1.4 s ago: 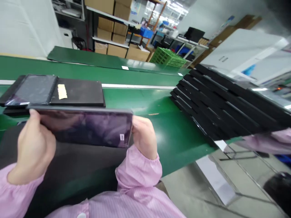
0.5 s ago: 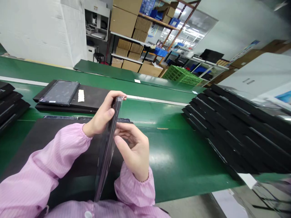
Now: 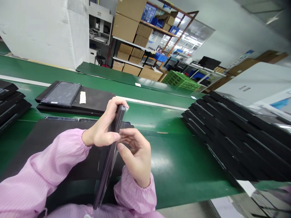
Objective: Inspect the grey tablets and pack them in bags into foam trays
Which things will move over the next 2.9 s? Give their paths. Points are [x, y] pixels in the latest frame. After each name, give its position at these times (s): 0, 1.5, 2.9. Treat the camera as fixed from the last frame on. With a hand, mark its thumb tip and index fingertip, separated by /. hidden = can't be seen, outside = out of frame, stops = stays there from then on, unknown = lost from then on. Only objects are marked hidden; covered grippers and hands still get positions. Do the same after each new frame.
grey tablet in clear plastic sleeve: [109, 156] [82, 132] [72, 145]
left hand: [122, 137]/[128, 110] [64, 159]/[73, 141] [30, 147]/[57, 140]
right hand: [116, 143]/[117, 133] outside [61, 177]/[51, 157]

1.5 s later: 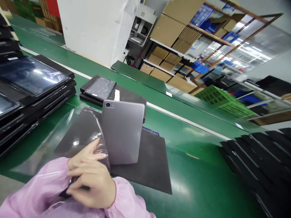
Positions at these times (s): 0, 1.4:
grey tablet in clear plastic sleeve: [122, 132] [119, 144]
left hand: [107, 153]/[111, 137] [86, 133]/[98, 132]
right hand: [69, 190]/[72, 193] [107, 170]/[103, 150]

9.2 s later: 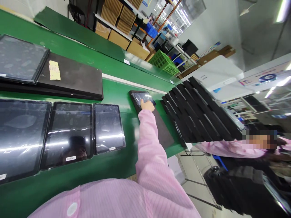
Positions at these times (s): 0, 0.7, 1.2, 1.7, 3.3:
grey tablet in clear plastic sleeve: [19, 139] [19, 139] [19, 136] [25, 135] outside
right hand: [138, 103]/[142, 101] [134, 102]/[139, 100] [116, 98]/[117, 94] [44, 104]/[46, 102] outside

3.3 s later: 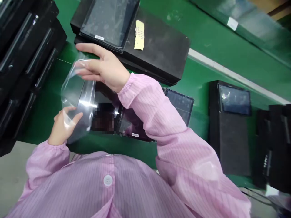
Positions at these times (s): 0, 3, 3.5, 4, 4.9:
grey tablet in clear plastic sleeve: [82, 100] [125, 136] [128, 136] [120, 104] [124, 120]

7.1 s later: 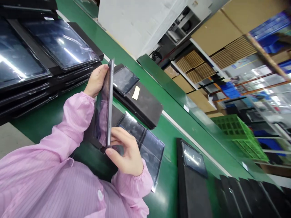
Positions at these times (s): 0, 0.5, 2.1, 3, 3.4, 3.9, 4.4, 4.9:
grey tablet in clear plastic sleeve: [105, 104] [110, 106] [121, 116] [123, 113] [119, 117] [110, 116] [120, 114] [137, 117]
left hand: [110, 62]/[111, 73] [117, 71]/[117, 75] [113, 71]/[112, 93] [135, 78]/[113, 94] [118, 75]/[117, 92] [109, 73]/[117, 92] [112, 59]/[108, 85] [134, 78]/[114, 97]
right hand: [104, 152]/[101, 130] [116, 134]/[111, 128] [117, 144]/[115, 119] [141, 134]/[124, 135] [115, 141]/[118, 121] [108, 134]/[109, 119] [127, 139]/[122, 123] [141, 133]/[143, 127]

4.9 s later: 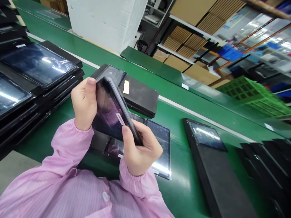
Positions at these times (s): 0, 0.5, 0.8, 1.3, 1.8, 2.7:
grey tablet in clear plastic sleeve: [114, 112] [111, 116] [116, 115] [97, 123] [121, 109] hidden
left hand: [92, 77]/[91, 100] [81, 76]/[95, 98] [94, 77]/[102, 98] [65, 119]/[86, 120] [100, 139]/[106, 127] unknown
right hand: [124, 126]/[123, 120] [116, 133]/[116, 127] [123, 130]/[124, 127] [123, 122]/[116, 121] [134, 126]/[132, 122] [73, 177]/[73, 177]

